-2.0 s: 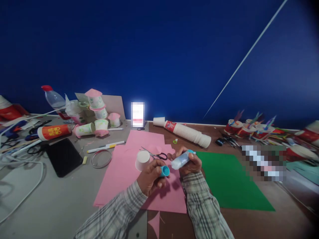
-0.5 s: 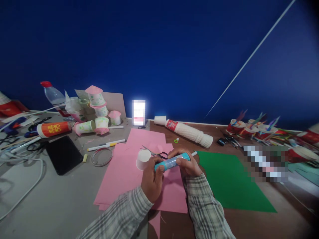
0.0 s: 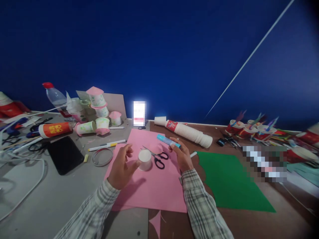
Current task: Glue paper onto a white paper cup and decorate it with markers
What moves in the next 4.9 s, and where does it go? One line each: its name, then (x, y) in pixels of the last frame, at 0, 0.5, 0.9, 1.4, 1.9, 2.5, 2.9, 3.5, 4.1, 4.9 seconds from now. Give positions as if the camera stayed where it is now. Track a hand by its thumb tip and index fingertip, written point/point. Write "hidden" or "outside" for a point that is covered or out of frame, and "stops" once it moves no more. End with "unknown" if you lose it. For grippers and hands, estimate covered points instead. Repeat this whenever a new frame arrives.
blue glue tube: (169, 141) (163, 142) (165, 138) stops
pink paper cone: (162, 148) (158, 149) (154, 150) (150, 151) (141, 156) (143, 157) stops
left hand: (139, 163)/(133, 146) (148, 169)/(143, 150) (149, 170)/(145, 153) (149, 170)/(145, 155) (149, 168)/(148, 157) (146, 167)/(148, 155) (147, 167)/(149, 157) (146, 167)/(148, 157) unknown
right hand: (172, 145)/(170, 139) (166, 148)/(165, 140) (154, 148)/(154, 142) (154, 148)/(150, 142) (143, 159)/(141, 147) (141, 162)/(139, 151) (138, 160)/(139, 152) (139, 158)/(139, 153) (157, 151)/(154, 140) (140, 161)/(142, 148)

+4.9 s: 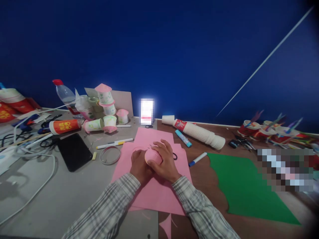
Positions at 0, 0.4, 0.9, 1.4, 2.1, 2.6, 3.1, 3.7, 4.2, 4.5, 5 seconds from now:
pink paper cone: (153, 157) (153, 157) (148, 154) (147, 153) (151, 157) stops
right hand: (149, 161)/(151, 148) (148, 161)/(151, 149) (168, 150)/(168, 149) (164, 151)/(165, 143) (147, 164)/(148, 147) (147, 164)/(147, 149) (147, 164)/(147, 150) (147, 164)/(147, 150) (147, 164)/(147, 150) (147, 164)/(147, 150) (150, 164)/(152, 144)

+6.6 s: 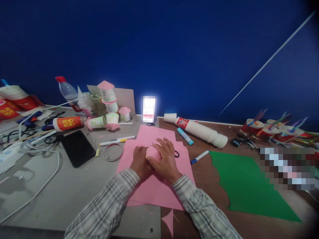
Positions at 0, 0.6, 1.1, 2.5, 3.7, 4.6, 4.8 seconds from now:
white paper cup: hidden (149, 155) (148, 153) (147, 155) (147, 154) (156, 169) (154, 169)
pink paper cone: (154, 154) (148, 147) (149, 142) (150, 142) (147, 137) (170, 145) (170, 146)
black-handled scissors: (176, 154) (166, 154) (166, 153) (166, 147) (169, 148) stops
left hand: (156, 163)/(156, 153) (151, 157)/(144, 144) (151, 155)/(144, 144) (152, 156)/(147, 145) (139, 147)/(149, 148) (152, 164)/(156, 168) (148, 168)/(158, 163)
right hand: (148, 157)/(152, 146) (169, 149)/(168, 147) (167, 156)/(168, 152) (170, 147)/(167, 143) (161, 154)/(158, 148) (170, 144)/(166, 146) (170, 145)/(167, 147)

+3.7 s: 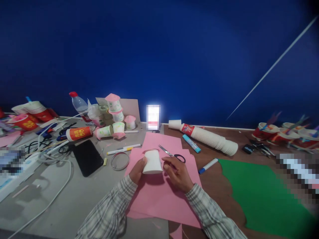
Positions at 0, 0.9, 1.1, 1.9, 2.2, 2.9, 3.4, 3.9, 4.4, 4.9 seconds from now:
blue glue tube: (192, 144) (192, 144) (192, 144) (192, 144) (191, 143) (192, 140) (189, 144) (190, 139) (188, 140) (181, 143)
light blue glue cap: (185, 137) (185, 137) (185, 137) (185, 137) (186, 137) (183, 133) (178, 142) (182, 131) (181, 134) (176, 139)
white paper cup: (153, 163) (162, 180) (160, 180) (151, 160) (148, 157) (143, 151) (148, 156) stops
pink paper cone: (151, 151) (169, 158) (170, 158) (165, 155) stops
left hand: (145, 157)/(155, 157) (157, 175)/(162, 178) (154, 179)/(164, 173) (146, 164)/(149, 150) (146, 162)/(147, 148) (146, 155)/(141, 144) (152, 162)/(146, 148) (153, 162)/(144, 145) (144, 155)/(134, 141) (126, 150)/(133, 149)
right hand: (167, 164)/(163, 158) (176, 153)/(172, 154) (176, 153)/(173, 156) (178, 153)/(176, 149) (190, 150)/(193, 142) (205, 141)/(195, 146) (204, 142)/(197, 151) (199, 143)/(195, 145) (191, 147)/(192, 141) (183, 151)/(181, 145)

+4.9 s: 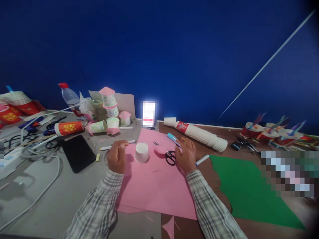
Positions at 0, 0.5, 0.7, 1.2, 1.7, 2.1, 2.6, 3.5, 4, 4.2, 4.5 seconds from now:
white paper cup: (142, 152) (142, 152) (143, 153) (148, 157) (149, 161) stops
white marker with blue end: (203, 160) (203, 160) (203, 160) (200, 163) (198, 166) (192, 166) (146, 179) (138, 179) (144, 155) (158, 158) (160, 158)
dark blue marker cap: hidden hidden hidden hidden (193, 166) (192, 145) (145, 159) (126, 147) (128, 151) (131, 153) (134, 154)
left hand: (120, 145)/(128, 144) (146, 161)/(136, 139) (146, 160)/(140, 142) (150, 165)/(146, 149) (152, 171)/(149, 148) (141, 157)/(138, 141) (148, 161)/(151, 157) (121, 142)/(129, 146) (130, 146)/(131, 146) (136, 155)/(137, 152) (149, 170)/(147, 146)
right hand: (176, 147)/(175, 141) (179, 146)/(177, 141) (176, 149)/(174, 149) (189, 149)/(185, 145) (199, 166)/(194, 163) (194, 153)/(187, 149) (148, 165)/(149, 168) (136, 176)/(135, 189) (163, 154)/(159, 138) (169, 153)/(163, 145) (163, 162)/(159, 154)

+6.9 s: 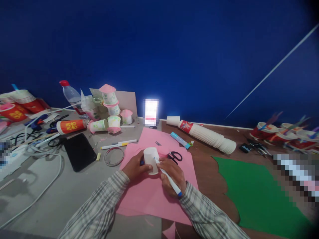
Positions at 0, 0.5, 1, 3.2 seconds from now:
white marker with blue end: (169, 179) (169, 177) (169, 181) (157, 183)
dark blue marker cap: (142, 162) (142, 161) (134, 153) (145, 165)
left hand: (152, 167)/(152, 151) (152, 166)/(152, 151) (137, 152)/(139, 143) (141, 157)/(145, 159)
right hand: (163, 173)/(158, 165) (162, 173)/(160, 163) (162, 188)/(158, 167) (154, 188)/(146, 183)

